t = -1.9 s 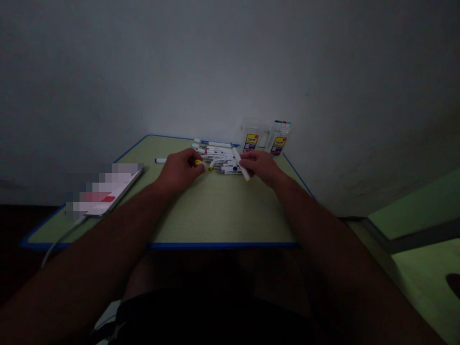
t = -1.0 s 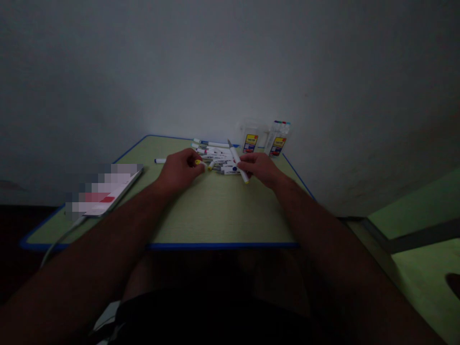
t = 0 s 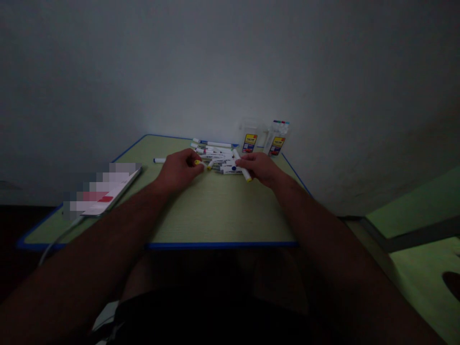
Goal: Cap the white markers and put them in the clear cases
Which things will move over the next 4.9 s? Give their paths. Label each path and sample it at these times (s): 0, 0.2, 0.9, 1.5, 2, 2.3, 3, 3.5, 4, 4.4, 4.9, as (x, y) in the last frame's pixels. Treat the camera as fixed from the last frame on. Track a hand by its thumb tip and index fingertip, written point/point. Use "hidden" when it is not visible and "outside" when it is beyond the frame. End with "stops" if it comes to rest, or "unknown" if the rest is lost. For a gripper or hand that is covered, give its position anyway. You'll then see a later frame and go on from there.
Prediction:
white marker with yellow end: (241, 165) (241, 166) (239, 168) (238, 177) (235, 178) (233, 178) (231, 171) (229, 171) (228, 170) (224, 167) (218, 157)
white cap with yellow end: (201, 164) (200, 164) (199, 161) (199, 158) (203, 162) (205, 165) (207, 168) (207, 168) (204, 167) (200, 161) (191, 155)
left hand: (202, 167)/(199, 164) (203, 167)/(200, 164) (203, 163)/(199, 161) (201, 162)/(199, 157) (205, 166)/(203, 161) (208, 169)/(206, 164) (209, 171)/(207, 166) (209, 172)/(208, 167) (211, 174)/(212, 167) (209, 167)/(209, 162) (201, 158)/(200, 154)
right hand: (233, 163)/(238, 166) (233, 163)/(238, 166) (232, 169)/(237, 169) (231, 179)/(236, 176) (231, 183)/(235, 180) (231, 184)/(235, 181) (228, 177)/(231, 173) (228, 176)/(230, 172) (225, 175)/(226, 171) (225, 174)/(227, 167) (235, 160)/(236, 157)

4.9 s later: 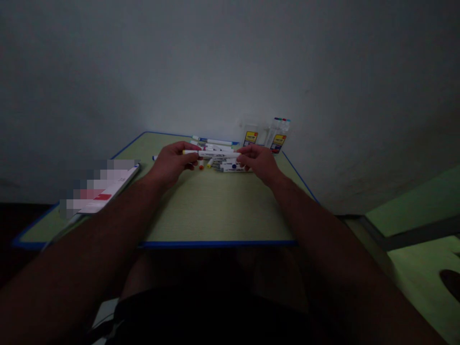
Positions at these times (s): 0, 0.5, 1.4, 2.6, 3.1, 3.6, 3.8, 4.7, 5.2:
white marker with yellow end: (218, 154) (215, 158) (215, 160) (208, 163) (203, 170) (208, 173) (214, 165) (222, 156) (237, 150)
white cap with yellow end: (190, 152) (188, 155) (189, 155) (193, 139) (223, 153) (228, 162) (231, 159) (242, 150) (255, 141)
left hand: (201, 156)/(199, 152) (206, 161)/(203, 154) (205, 160)/(201, 157) (208, 154)/(203, 158) (214, 164)/(212, 170) (215, 168)/(214, 171) (211, 165)/(211, 165) (205, 159)/(206, 157) (206, 162)/(207, 157)
right hand: (235, 158)/(236, 154) (233, 163)/(234, 159) (231, 168)/(232, 164) (227, 166)/(231, 169) (227, 161)/(230, 158) (230, 162)/(231, 159) (232, 159)/(234, 157) (242, 153)/(243, 147) (256, 139)/(259, 137)

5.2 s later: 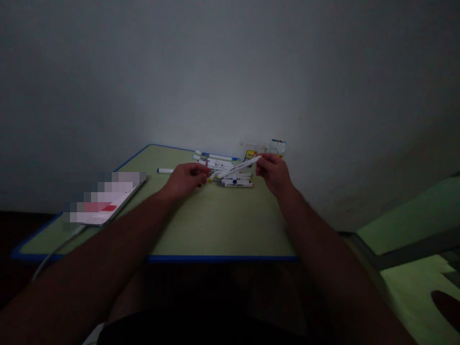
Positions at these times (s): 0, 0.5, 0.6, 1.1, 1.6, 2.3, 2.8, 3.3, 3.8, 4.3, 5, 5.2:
white marker with yellow end: (239, 168) (284, 140) (290, 137) (292, 141) (280, 147) hidden hidden hidden hidden hidden hidden hidden
white cap with yellow end: (255, 160) (302, 139) (308, 136) (303, 137) (285, 141) hidden hidden hidden hidden hidden hidden hidden
left hand: (210, 177)/(211, 173) (207, 184)/(209, 184) (207, 184)/(209, 185) (209, 185)/(209, 188) (208, 186)/(210, 188) (209, 186)/(210, 188) (209, 186)/(210, 188) (209, 186)/(210, 188) (210, 186)/(210, 189) (209, 186)/(210, 188) (205, 181)/(206, 183) (200, 176)/(201, 179)
right hand: (256, 158)/(258, 157) (305, 136)/(309, 137) (311, 134)/(315, 136) (309, 136)/(312, 134) (287, 138)/(288, 137) (275, 145)/(277, 142) (277, 144)/(277, 142) (277, 144)/(276, 146) (277, 144)/(276, 146) (280, 142)/(278, 143) (259, 155)/(256, 156) (253, 170)/(248, 168)

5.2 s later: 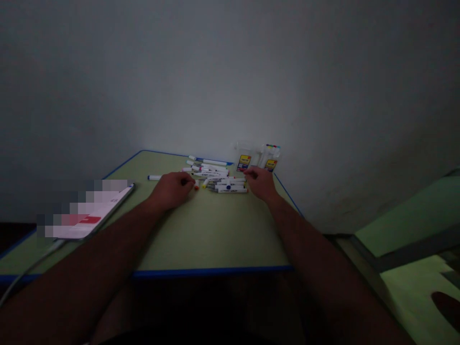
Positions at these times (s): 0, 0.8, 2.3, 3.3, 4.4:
right hand: (247, 175)/(242, 173) (231, 193)/(229, 189) (235, 190)/(228, 186) (237, 188)/(231, 188) (236, 192)/(233, 189)

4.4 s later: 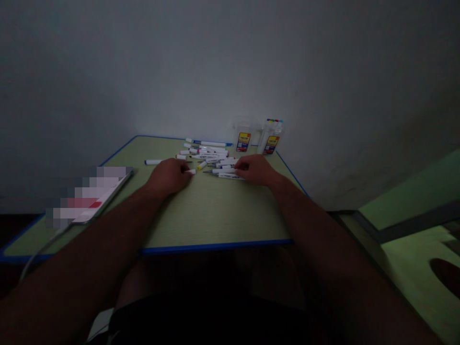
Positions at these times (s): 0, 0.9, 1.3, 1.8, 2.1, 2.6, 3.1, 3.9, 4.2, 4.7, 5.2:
white marker with orange end: (232, 176) (232, 176) (232, 175) (240, 164) stops
white cap with orange end: (191, 172) (191, 160) (190, 159) (191, 160) stops
left hand: (192, 173)/(188, 174) (195, 163)/(190, 159) (194, 162)/(189, 158) (194, 163)/(189, 159) (193, 163)/(189, 159) (195, 163)/(190, 160) stops
right hand: (236, 172)/(234, 169) (236, 179)/(232, 175) (235, 178)/(230, 176) (235, 161)/(234, 160) (235, 161)/(233, 159) (235, 162)/(232, 159) (236, 163)/(232, 160) (235, 162)/(235, 159) (234, 162)/(236, 158) (236, 166)/(238, 158) (235, 166)/(240, 156)

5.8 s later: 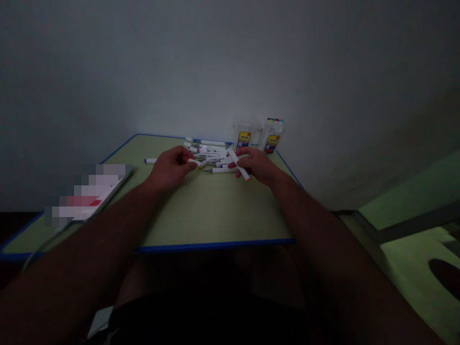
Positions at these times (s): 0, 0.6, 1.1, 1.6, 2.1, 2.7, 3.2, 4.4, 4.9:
white marker with orange end: (239, 164) (238, 165) (234, 174) (232, 177) (230, 177) (229, 176) (224, 174) (212, 161) (212, 160)
white cap with orange end: (193, 161) (192, 158) (192, 159) (197, 163) (202, 168) (207, 169) (202, 171) (190, 163) (189, 162)
left hand: (198, 165)/(193, 161) (196, 161)/(191, 156) (194, 163)/(191, 156) (200, 167)/(197, 161) (206, 172)/(203, 166) (211, 174)/(208, 166) (206, 173)/(205, 171) (200, 167)/(197, 162) (200, 168)/(195, 160)
right hand: (235, 165)/(236, 155) (234, 167)/(234, 161) (231, 177)/(230, 172) (230, 180)/(228, 176) (229, 180)/(226, 178) (230, 179)/(225, 176) (226, 177)/(224, 174) (220, 165)/(222, 157) (223, 166)/(224, 160)

